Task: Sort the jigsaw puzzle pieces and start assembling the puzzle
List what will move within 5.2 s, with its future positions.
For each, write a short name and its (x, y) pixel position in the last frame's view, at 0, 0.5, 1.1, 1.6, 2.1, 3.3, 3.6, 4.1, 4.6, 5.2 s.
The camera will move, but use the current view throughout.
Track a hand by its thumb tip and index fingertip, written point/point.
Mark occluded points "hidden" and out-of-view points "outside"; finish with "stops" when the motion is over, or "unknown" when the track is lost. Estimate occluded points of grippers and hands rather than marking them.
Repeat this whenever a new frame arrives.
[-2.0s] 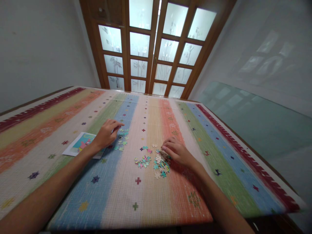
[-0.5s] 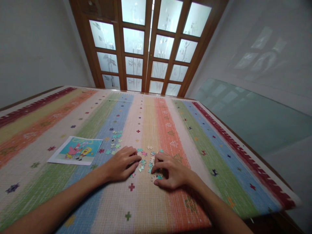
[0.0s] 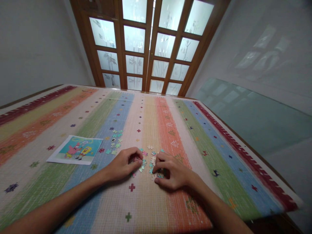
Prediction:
small pale multicolored puzzle piece: (136, 159) (144, 163) (125, 130) stops
turquoise puzzle piece: hidden hidden hidden hidden hidden hidden hidden (160, 158) (159, 159) (152, 164)
left hand: (142, 161)/(142, 162) (143, 164)/(144, 166) (122, 129)/(124, 129) (126, 135)/(128, 134) (128, 138)/(127, 136) (146, 161)/(150, 160) (150, 166)/(153, 166) (150, 169)/(149, 166) (150, 167)/(151, 164) (152, 167)/(149, 168)
right hand: (157, 181)/(155, 176) (157, 178)/(155, 176) (156, 178)/(155, 177) (156, 177)/(156, 176) (156, 177)/(157, 177) (162, 158)/(158, 155) (158, 161)/(154, 157) (163, 161)/(159, 161) (160, 161)/(159, 160) (153, 166)/(153, 168)

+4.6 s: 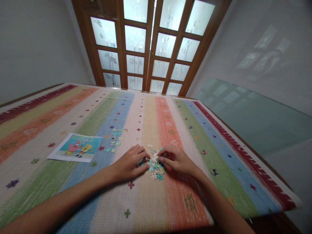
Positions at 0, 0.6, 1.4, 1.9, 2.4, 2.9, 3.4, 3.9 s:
turquoise puzzle piece: (158, 157) (151, 162) (151, 161) (147, 157) (121, 133) stops
left hand: (149, 165)/(150, 162) (152, 165)/(148, 166) (150, 164)/(151, 160) (148, 158)/(148, 155) (127, 134)/(124, 133) (127, 134)/(124, 132) (147, 163)/(148, 160) (150, 161)/(153, 159)
right hand: (159, 159)/(158, 159) (152, 164)/(152, 166) (152, 159)/(154, 165) (153, 157)/(152, 161) (155, 155)/(156, 159) (157, 151)/(159, 156) (154, 162)/(151, 160) (152, 159)/(148, 158)

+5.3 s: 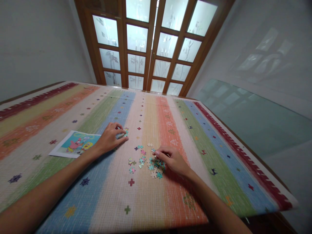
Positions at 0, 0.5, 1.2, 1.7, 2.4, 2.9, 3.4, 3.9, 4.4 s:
teal patterned puzzle piece: hidden hidden hidden hidden (144, 158) (143, 160) (134, 143) (123, 141) (123, 142)
left hand: (128, 137)/(126, 135) (127, 137)/(126, 135) (141, 162)/(143, 162) (138, 165)/(143, 162) (140, 172)/(145, 168) (141, 169)/(144, 170) (133, 142)/(134, 145) (123, 141)/(124, 145) (123, 145)/(122, 149)
right hand: (155, 153)/(155, 160) (157, 150)/(157, 157) (147, 169)/(144, 163) (155, 164)/(151, 160) (156, 173)/(154, 167) (156, 170)/(155, 167) stops

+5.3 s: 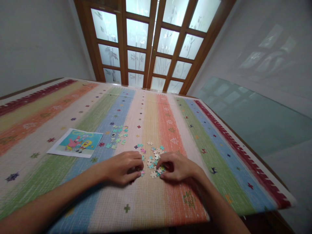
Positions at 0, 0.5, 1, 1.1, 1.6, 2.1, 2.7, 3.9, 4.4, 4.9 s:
bright teal-green puzzle piece: (159, 174) (159, 173) (166, 170) (166, 169) (163, 168) (156, 164) (148, 162) hidden (119, 149) (119, 149)
turquoise puzzle piece: hidden hidden hidden hidden hidden hidden hidden (162, 164) (161, 164) (152, 164)
left hand: (141, 173)/(141, 175) (154, 182)/(150, 180) (154, 175)/(149, 179) (154, 174)/(149, 178) (152, 172)/(154, 171) (152, 171)/(156, 170) (149, 164)/(150, 163) (126, 154)/(129, 154) (146, 167)/(150, 164) (151, 168)/(153, 166)
right hand: (163, 176)/(158, 172) (163, 177)/(158, 173) (170, 174)/(165, 175) (169, 173)/(165, 174) (159, 174)/(161, 169) (160, 167)/(160, 171) (150, 161)/(151, 166) (164, 168)/(162, 163) (162, 168)/(163, 165) (151, 167)/(154, 163)

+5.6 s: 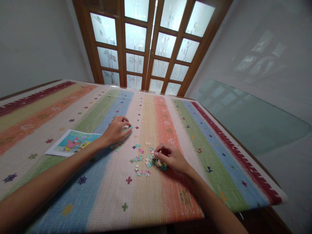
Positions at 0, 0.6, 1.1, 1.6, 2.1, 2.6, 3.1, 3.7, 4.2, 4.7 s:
left hand: (130, 129)/(130, 128) (130, 129)/(130, 128) (140, 152)/(143, 152) (140, 156)/(141, 155) (141, 163)/(145, 161) (148, 167)/(148, 163) (144, 156)/(142, 161) (148, 171)/(156, 167) (151, 172)/(156, 169) (150, 167)/(153, 167)
right hand: (153, 154)/(155, 155) (163, 144)/(164, 147) (155, 156)/(152, 152) (160, 157)/(154, 154) (156, 161)/(150, 158) (158, 163)/(155, 163) (164, 160)/(159, 159) (163, 161)/(160, 161) (163, 157)/(160, 157) (161, 158)/(159, 158)

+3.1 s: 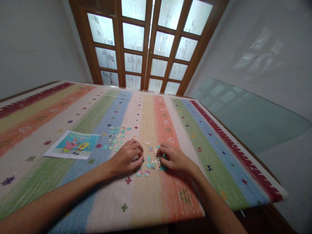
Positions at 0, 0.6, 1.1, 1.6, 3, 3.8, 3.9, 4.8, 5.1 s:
pale teal puzzle piece: hidden hidden hidden (150, 165) (131, 134) (128, 132) stops
left hand: (144, 156)/(141, 161) (148, 171)/(156, 167) (150, 172)/(156, 169) (149, 167)/(152, 167) (130, 132)/(131, 134) (129, 133)/(130, 134) (129, 133)/(131, 133) (143, 156)/(146, 156) (144, 157)/(147, 158)
right hand: (163, 159)/(158, 159) (162, 161)/(159, 161) (162, 156)/(160, 157) (160, 157)/(159, 158) (158, 148)/(159, 151) (166, 142)/(166, 145) (164, 145)/(162, 146) (158, 152)/(154, 151) (160, 152)/(159, 152)

